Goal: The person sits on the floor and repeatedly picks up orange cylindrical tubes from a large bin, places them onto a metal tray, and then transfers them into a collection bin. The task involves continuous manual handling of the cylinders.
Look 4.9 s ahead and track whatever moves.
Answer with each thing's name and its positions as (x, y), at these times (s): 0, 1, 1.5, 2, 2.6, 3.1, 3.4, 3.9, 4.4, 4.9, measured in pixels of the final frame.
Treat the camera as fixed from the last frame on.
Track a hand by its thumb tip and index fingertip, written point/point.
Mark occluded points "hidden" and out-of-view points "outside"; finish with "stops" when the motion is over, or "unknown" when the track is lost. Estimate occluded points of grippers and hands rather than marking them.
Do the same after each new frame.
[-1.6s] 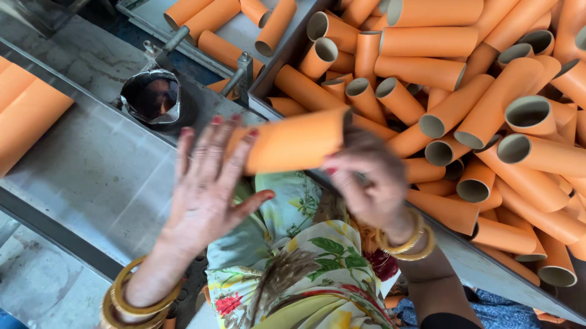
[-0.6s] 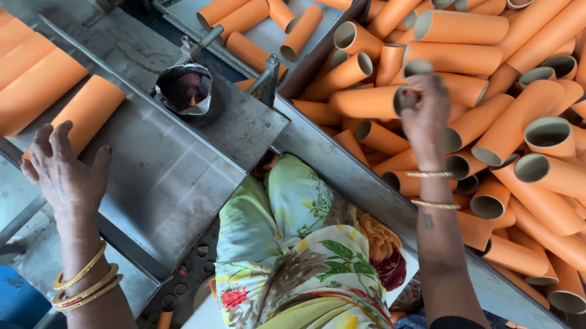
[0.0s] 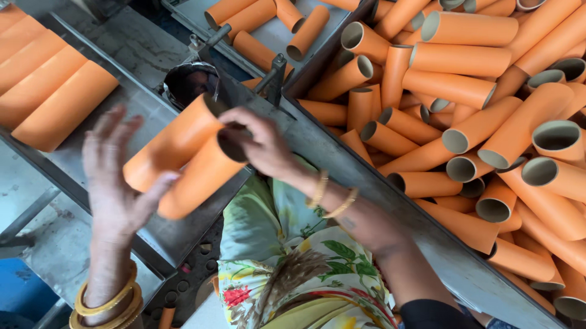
orange cardboard tube: (174, 142) (99, 121) (31, 79) (31, 79) (31, 79) (31, 79) (31, 79) (31, 79) (31, 79) hidden
orange cardboard tube: (203, 174) (132, 138) (84, 120) (57, 89) stops
orange cardboard tube: hidden hidden (378, 90) (166, 175) (97, 135) (75, 125) (47, 64) stops
orange cardboard tube: hidden hidden (402, 102) (188, 198) (132, 150) (102, 144) (61, 85) stops
orange cardboard tube: hidden hidden hidden hidden (345, 97) (348, 76) (296, 120) (167, 139) (120, 123) (94, 106)
left hand: (181, 174)/(136, 121) (149, 156)/(127, 115) (124, 155)/(92, 114) (110, 158)/(88, 121) (155, 167)/(111, 122) (168, 162)/(130, 119) (267, 185)/(250, 130) (204, 162)/(155, 119) (133, 151)/(103, 115) (259, 193)/(240, 136)
right hand: (227, 130)/(220, 121) (360, 113)/(367, 85) (392, 99)/(410, 85) (235, 155)/(230, 142) (298, 104)/(297, 82) (356, 98)/(372, 62) (300, 162)/(308, 121) (308, 109)/(308, 87) (316, 119)/(313, 97) (334, 161)/(347, 113)

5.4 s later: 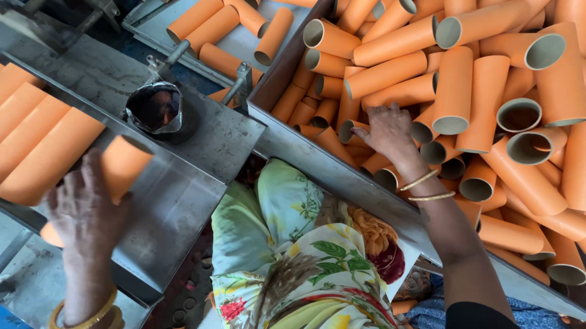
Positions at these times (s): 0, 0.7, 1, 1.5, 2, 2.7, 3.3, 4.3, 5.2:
orange cardboard tube: (103, 185) (89, 174) (84, 172) (28, 163) (28, 163) (28, 163) (28, 163) hidden hidden
orange cardboard tube: hidden hidden (373, 129) (166, 151) (91, 196) (55, 165) (30, 132) stops
orange cardboard tube: hidden hidden hidden (211, 190) (129, 209) (99, 168) (51, 150) stops
orange cardboard tube: hidden hidden hidden hidden hidden hidden (261, 190) (83, 168) (64, 158)
orange cardboard tube: hidden hidden hidden hidden hidden hidden hidden (419, 97) (111, 163)
orange cardboard tube: hidden hidden hidden hidden hidden hidden hidden (446, 55) (137, 192)
left hand: (130, 197)/(96, 154) (114, 198)/(71, 174) (111, 193)/(70, 174) (88, 193)/(70, 167) (162, 220)/(115, 170) (118, 187)/(71, 164) (255, 222)/(235, 162) (90, 196)/(55, 180) (145, 228)/(83, 180)
right hand: (352, 132)/(371, 112) (380, 126)/(379, 124) (394, 112)/(390, 104) (297, 162)/(287, 135) (191, 166)/(161, 164) (320, 136)/(323, 122) (287, 209)/(300, 198) (461, 96)/(451, 86) (192, 154)/(177, 138)

